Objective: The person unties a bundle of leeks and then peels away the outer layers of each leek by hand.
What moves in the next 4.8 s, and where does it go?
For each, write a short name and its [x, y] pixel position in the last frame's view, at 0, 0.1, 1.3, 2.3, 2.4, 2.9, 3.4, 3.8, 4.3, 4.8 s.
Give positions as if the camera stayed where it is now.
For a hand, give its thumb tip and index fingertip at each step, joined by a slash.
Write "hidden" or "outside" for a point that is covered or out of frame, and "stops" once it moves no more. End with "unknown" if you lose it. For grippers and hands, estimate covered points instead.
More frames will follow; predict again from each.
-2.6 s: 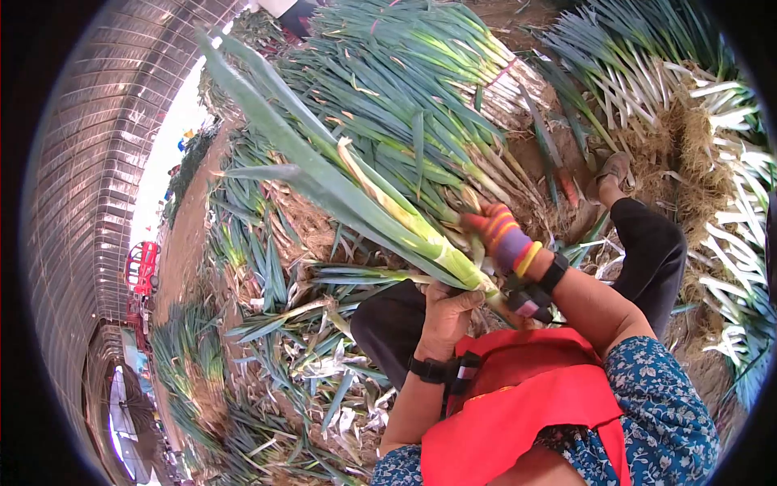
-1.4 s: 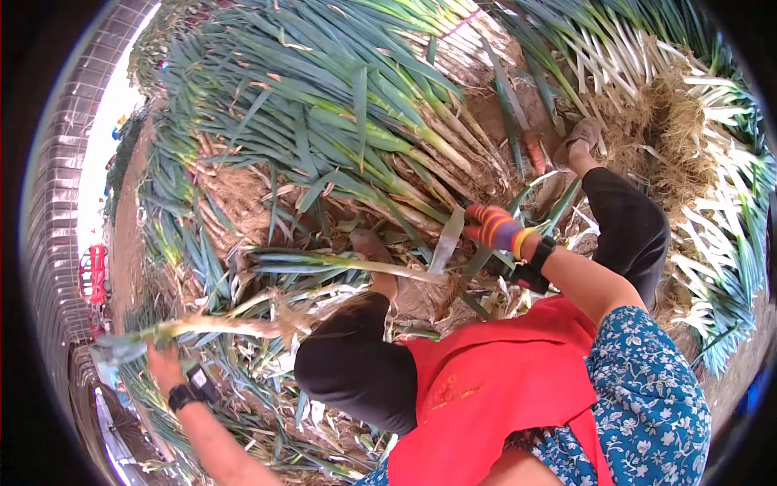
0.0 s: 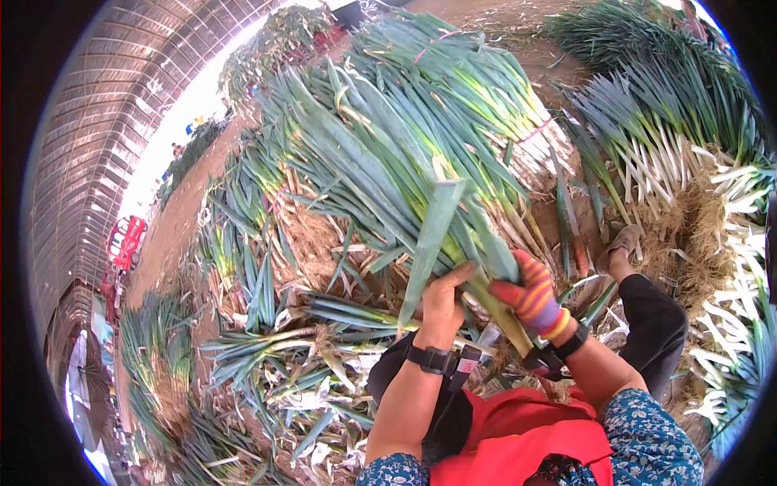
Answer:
thick leek with broad green leaves: [431, 237] [423, 241] [450, 260] [439, 246] [446, 232] [482, 229] [442, 270] [442, 276] stops
left hand: [467, 265]/[453, 248] [446, 258]/[430, 243] [459, 281]/[455, 269] [439, 251]/[422, 238] [456, 254]/[445, 246] [510, 288]/[501, 267] [460, 270]/[458, 258] [458, 276]/[454, 264] [460, 270]/[469, 259] [446, 274]/[454, 257]
right hand: [492, 289]/[494, 261] [514, 329]/[514, 301] [481, 417]/[478, 407] [512, 347]/[520, 327] [517, 333]/[530, 314] [549, 343]/[549, 324] [488, 302]/[487, 278] [479, 283]/[477, 270] [484, 294]/[484, 282] [492, 285]/[486, 286]

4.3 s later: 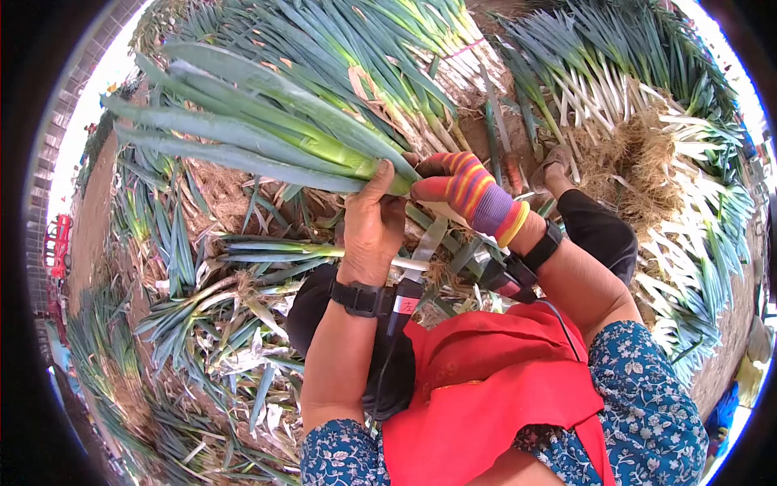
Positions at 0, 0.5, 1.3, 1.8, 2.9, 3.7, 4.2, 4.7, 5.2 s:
thick leek with broad green leaves: [370, 173] [369, 176] [358, 193] [330, 201] [219, 236] [283, 243] [223, 255] [298, 271] [306, 263]
leek with a straight white stalk: hidden hidden hidden hidden hidden hidden hidden [364, 201] [387, 191]
left hand: [387, 162]/[397, 152] [370, 167]/[378, 150] [323, 165]/[356, 159] [295, 175]/[314, 172] [253, 212]/[248, 226] [347, 234]/[338, 238] [259, 240]/[255, 249] [308, 266]/[299, 271] [462, 301]/[456, 299]
right hand: [419, 195]/[417, 182] [428, 183]/[420, 187] [495, 264]/[497, 261] [477, 281]/[455, 254] [496, 267]/[494, 250] [471, 274]/[470, 268] [506, 245]/[509, 243] [405, 232]/[408, 219] [425, 224]/[429, 206]

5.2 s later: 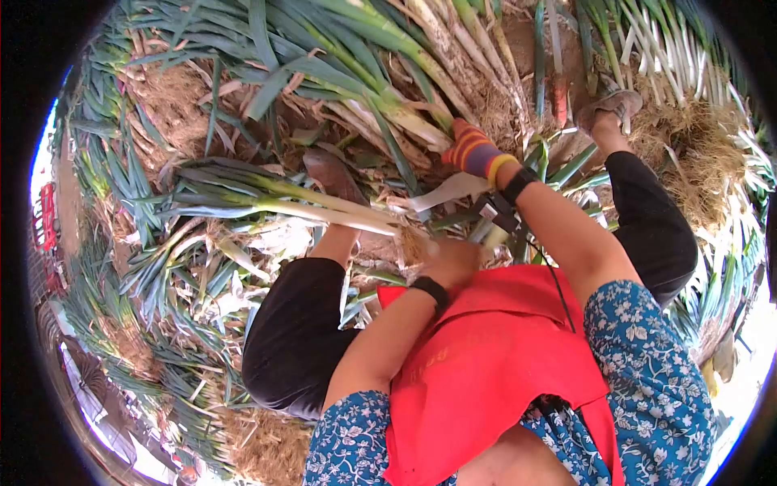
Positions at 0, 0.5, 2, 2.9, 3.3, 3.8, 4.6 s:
leek with a straight white stalk: [391, 107] [466, 130] [499, 121] [615, 181] [567, 158] [576, 136] [545, 231]
left hand: [478, 264]/[469, 257] [503, 219]/[495, 204] [611, 387]/[655, 292] unknown
right hand: [442, 159]/[450, 132] [548, 237]/[556, 211] [556, 276]/[570, 246] [607, 337]/[613, 316] [597, 312]/[599, 286] [586, 365]/[589, 333] [570, 367]/[566, 340]

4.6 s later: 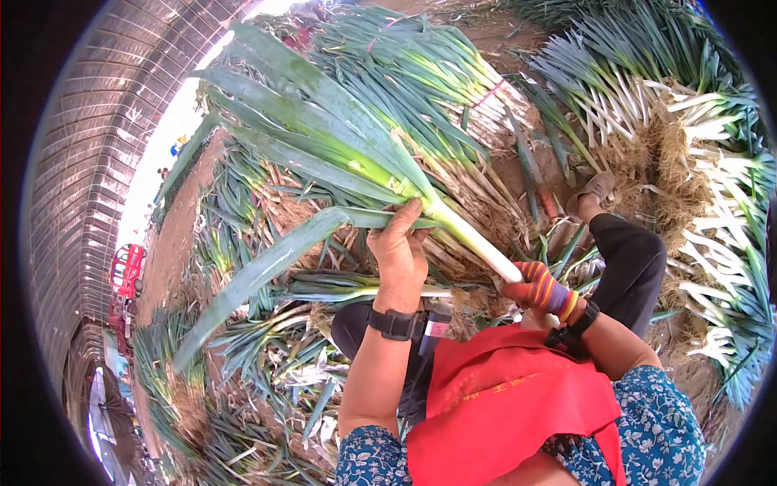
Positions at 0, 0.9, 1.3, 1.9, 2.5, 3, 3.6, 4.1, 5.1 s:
leek with a straight white stalk: [415, 197] [413, 233] [417, 253] [373, 265] [335, 269] [330, 299] [276, 286] [377, 274] [402, 276]
left hand: [413, 203]/[401, 202] [415, 222]/[411, 215] [427, 243]/[419, 236] [345, 261]/[361, 246] [304, 265]/[317, 257] [390, 274]/[399, 287] [310, 260]/[314, 276] [383, 271]/[387, 277] [442, 278]/[440, 283]
right hand: [502, 292]/[499, 282] [492, 272]/[493, 237] [466, 270]/[466, 253] [539, 248]/[546, 250] [489, 295]/[480, 290] [485, 266]/[477, 260] [547, 245]/[550, 239] [439, 282]/[440, 289] [471, 323]/[459, 315]

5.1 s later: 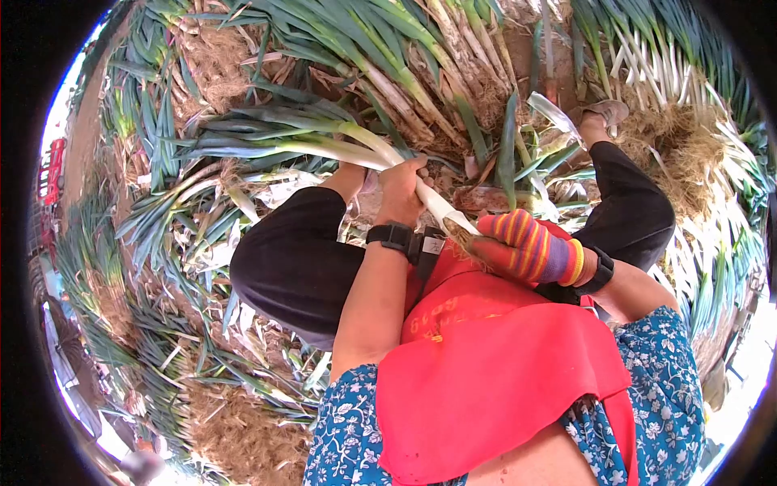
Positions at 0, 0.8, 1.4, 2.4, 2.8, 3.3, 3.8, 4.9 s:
leek with a straight white stalk: [386, 156] [311, 145] [315, 140] stops
leek with a slender curved stalk: hidden [363, 69] [392, 58] [340, 78] [321, 89] [378, 96] [395, 92] [341, 106]
left hand: [425, 156]/[418, 161] [357, 176]/[363, 178] [398, 111]/[398, 112] [398, 53]/[369, 44] [314, 75]/[308, 54] [388, 72]/[379, 67] [424, 90]/[414, 64] [347, 93]/[330, 76]
right hand: [488, 259]/[474, 244] [482, 161]/[482, 141] [450, 128]/[444, 111] [547, 220]/[564, 160] [551, 175]/[562, 129] [476, 176]/[493, 144] [450, 138]/[437, 121] [471, 147]/[474, 106]

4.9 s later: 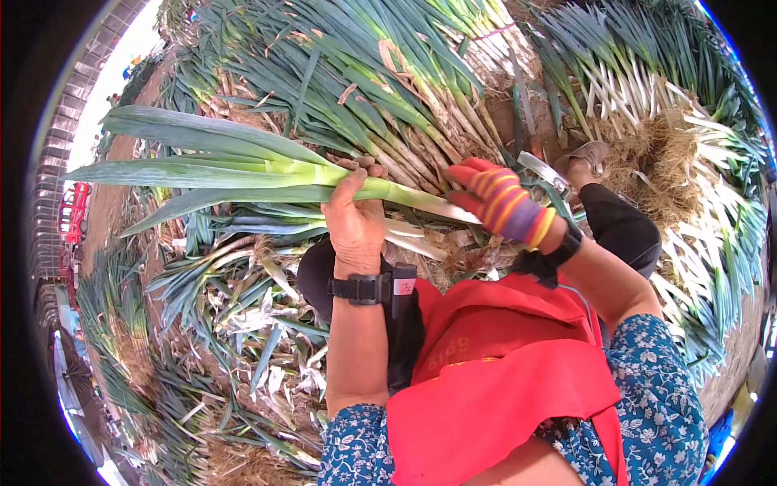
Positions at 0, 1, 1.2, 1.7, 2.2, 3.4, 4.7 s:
leek with a slender curved stalk: [358, 185] [381, 159] [398, 151] [392, 157] [359, 185] [303, 265] [297, 244]
left hand: [362, 173]/[350, 162] [405, 177]/[403, 154] [414, 174]/[414, 153] [417, 182]/[424, 181] [370, 169]/[382, 162] [305, 240]/[308, 254] [290, 222]/[289, 231]
right hand: [454, 204]/[451, 173] [442, 214]/[450, 194] [448, 216]/[455, 199] [441, 223]/[448, 201] [420, 225]/[421, 163] [557, 206]/[566, 208] [441, 196]/[426, 210]

